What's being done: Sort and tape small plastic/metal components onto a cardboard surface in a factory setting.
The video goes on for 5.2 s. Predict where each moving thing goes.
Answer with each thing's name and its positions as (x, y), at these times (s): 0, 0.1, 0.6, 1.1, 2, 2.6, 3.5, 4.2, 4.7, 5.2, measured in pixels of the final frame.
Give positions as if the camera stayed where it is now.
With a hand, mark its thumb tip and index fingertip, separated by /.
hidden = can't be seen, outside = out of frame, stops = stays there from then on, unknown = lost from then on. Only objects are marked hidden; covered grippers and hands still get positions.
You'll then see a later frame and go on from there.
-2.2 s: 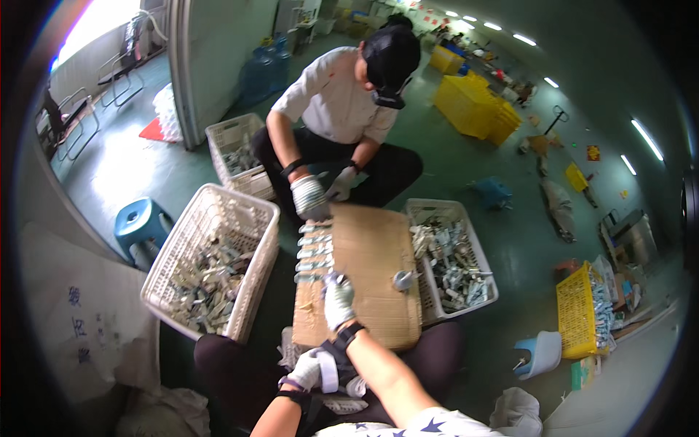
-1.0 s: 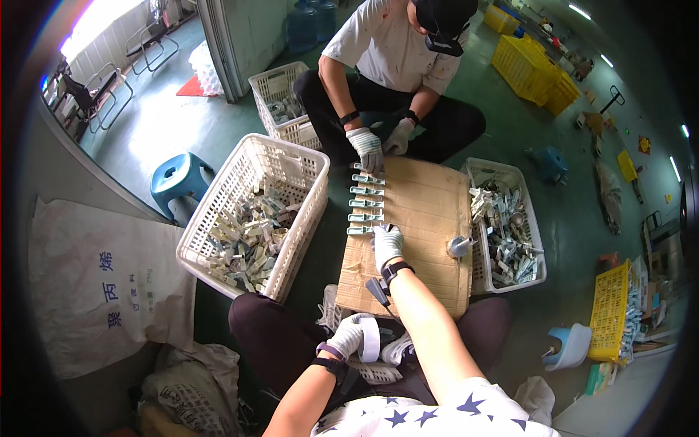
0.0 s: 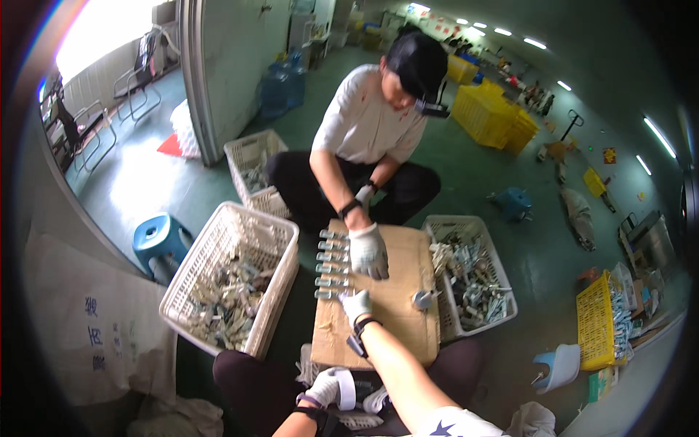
white tape roll: (344, 389) (339, 390) (341, 386) (328, 386) (336, 383) (336, 378) (339, 387) (343, 393) stops
small dark cutting blade: hidden hidden (383, 334) (406, 334) (411, 336) hidden hidden hidden hidden hidden
left hand: (344, 374)/(347, 370) (341, 376)/(342, 372) (345, 368)/(345, 368) (327, 366)/(333, 367) (322, 370)/(326, 374) (353, 348)/(357, 353) (338, 367)/(341, 368) (350, 384)/(351, 373) (341, 387)/(350, 375) (335, 389)/(346, 375)
right hand: (340, 294)/(356, 295) (334, 303)/(351, 300) (379, 342)/(375, 342) (399, 340)/(394, 343) (404, 340)/(402, 340) (397, 339)/(398, 343) (399, 343)/(400, 342) stops

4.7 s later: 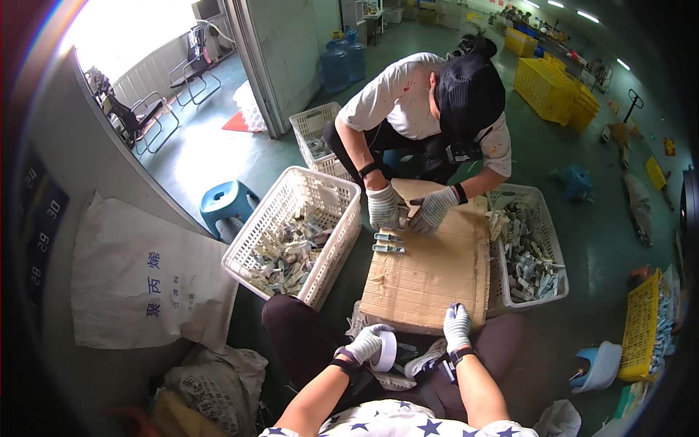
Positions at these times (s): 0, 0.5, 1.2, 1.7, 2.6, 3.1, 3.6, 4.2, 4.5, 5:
small dark cutting blade: hidden hidden hidden (445, 306) (449, 305) (450, 306) (452, 306) (459, 313) stops

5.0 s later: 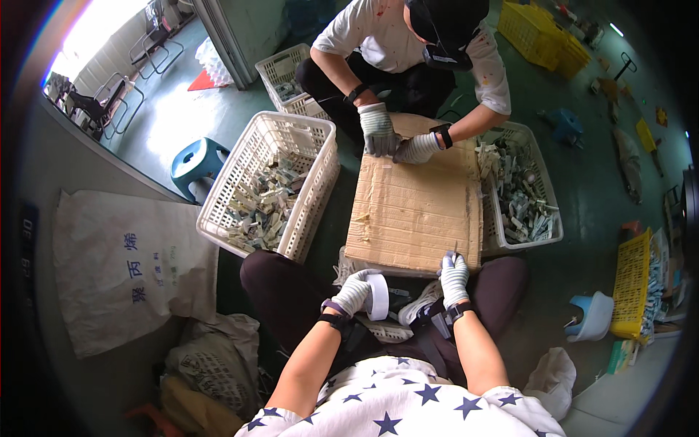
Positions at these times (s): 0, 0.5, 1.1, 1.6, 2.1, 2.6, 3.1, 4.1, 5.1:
white tape roll: (377, 296) (378, 300) (382, 303) (383, 309) (386, 303) (385, 307) (385, 312) (382, 325) (377, 325)
small dark cutting blade: (455, 251) (452, 256) (421, 255) (396, 266) hidden hidden hidden hidden hidden
left hand: (375, 288)/(380, 273) (374, 292)/(382, 276) (376, 294)/(386, 281) (380, 300)/(390, 287) (379, 295)/(388, 280) (382, 297)/(390, 290) (380, 300)/(390, 294) (381, 311)/(388, 309) (379, 309)/(387, 310)
right hand: (446, 256)/(446, 254) (444, 257)/(444, 254) (425, 262)/(427, 262) (403, 271)/(407, 267) (395, 270)/(393, 259) (391, 270)/(384, 253) (384, 280)/(384, 255) (381, 289)/(387, 283) (415, 290)/(412, 268)

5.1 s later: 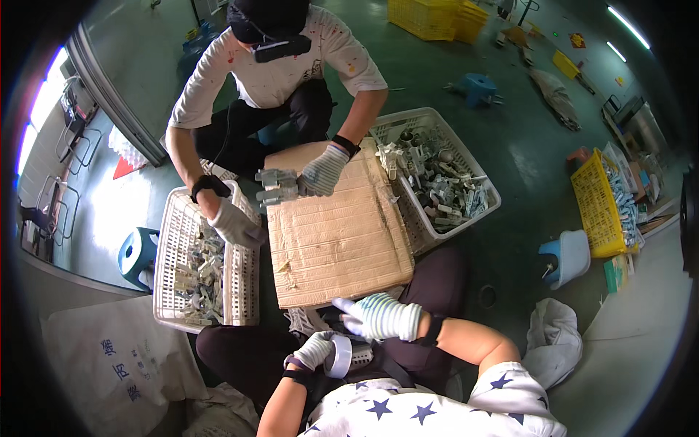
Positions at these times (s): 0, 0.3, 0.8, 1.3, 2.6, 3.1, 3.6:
white tape roll: (340, 356) (337, 355) (332, 357) (334, 353) (333, 347) (329, 351) (326, 352)
taped strip of blue and cream clips: (390, 160) (390, 160) (390, 159) (404, 157) (461, 174) (453, 205) (451, 233)
left hand: (335, 341)/(343, 339) (336, 343)/(342, 338) (332, 347)/(338, 337) (335, 343)/(341, 333) (336, 329)/(340, 327) (333, 335)/(335, 329) (329, 334)/(331, 331)
right hand: (346, 321)/(338, 301) (408, 212)/(407, 214) (386, 166)/(392, 165) (418, 154)/(422, 158) (473, 165)/(474, 170) (464, 206)/(463, 211) (464, 233)/(468, 237)

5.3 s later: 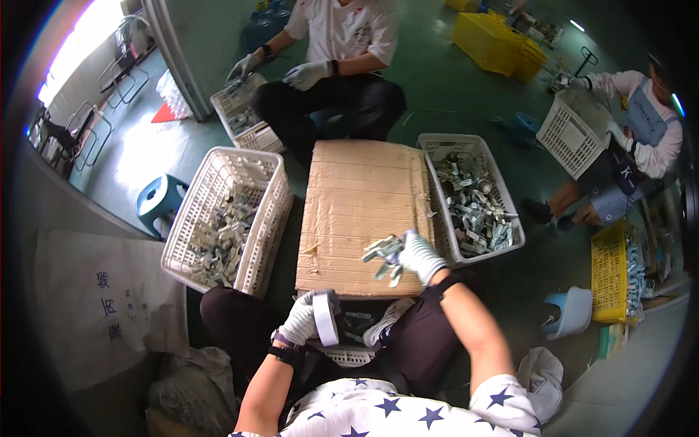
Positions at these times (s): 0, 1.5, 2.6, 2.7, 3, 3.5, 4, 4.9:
white tape roll: (325, 319) (341, 286) (337, 288) (332, 288) (299, 284) (322, 284) (322, 292) (329, 246)
taped strip of blue and cream clips: (384, 259) (366, 278) (368, 262) (368, 262) (376, 244) stops
metal cylinder with spindle: hidden hidden (386, 263) (388, 261) (416, 244) (415, 243) (410, 243) (410, 243)
left hand: (333, 302)/(334, 296) (364, 286)/(368, 275) (348, 265)/(358, 263) (343, 264)/(355, 262) (312, 263)/(319, 254) (321, 275)/(329, 256) (327, 279)/(337, 263) (338, 231)/(343, 219)
right hand: (395, 252)/(406, 242) (394, 275)/(399, 265) (404, 264)/(401, 259) (407, 263)/(404, 259) (438, 254)/(436, 247) (427, 246)/(428, 233) (325, 257)/(321, 230) (335, 258)/(326, 250)

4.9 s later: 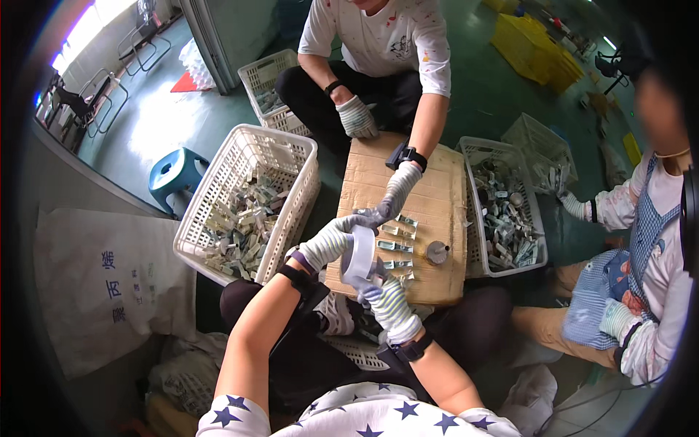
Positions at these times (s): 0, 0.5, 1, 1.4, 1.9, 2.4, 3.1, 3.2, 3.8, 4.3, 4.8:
white tape roll: (359, 257) (364, 245) (347, 271) (339, 323) (350, 330) (351, 324) (351, 327) (349, 328) (345, 325) (353, 320) (356, 322)
taped strip of blue and cream clips: (398, 247) (398, 247) (398, 247) (398, 247) (398, 247) (401, 265) (389, 266) (386, 267) (385, 257) (363, 222) (354, 207)
left hand: (368, 239)/(373, 226) (375, 229)/(379, 220) (364, 249)/(373, 228) (352, 311)/(355, 294) (356, 316)/(361, 307) (358, 311)/(361, 307) (357, 314)/(360, 309) (355, 315)/(358, 310) (347, 310)/(354, 306) (352, 305)/(357, 302) (357, 307)/(365, 305)
right hand: (367, 273)/(358, 262) (357, 266)/(355, 261) (335, 305)/(339, 286) (334, 347)/(331, 335) (346, 337)/(347, 341) (407, 281)/(419, 277) (395, 297)/(395, 295) (394, 299)/(392, 300) (408, 303)/(404, 297) (388, 275)/(389, 267) (369, 232)/(369, 237)

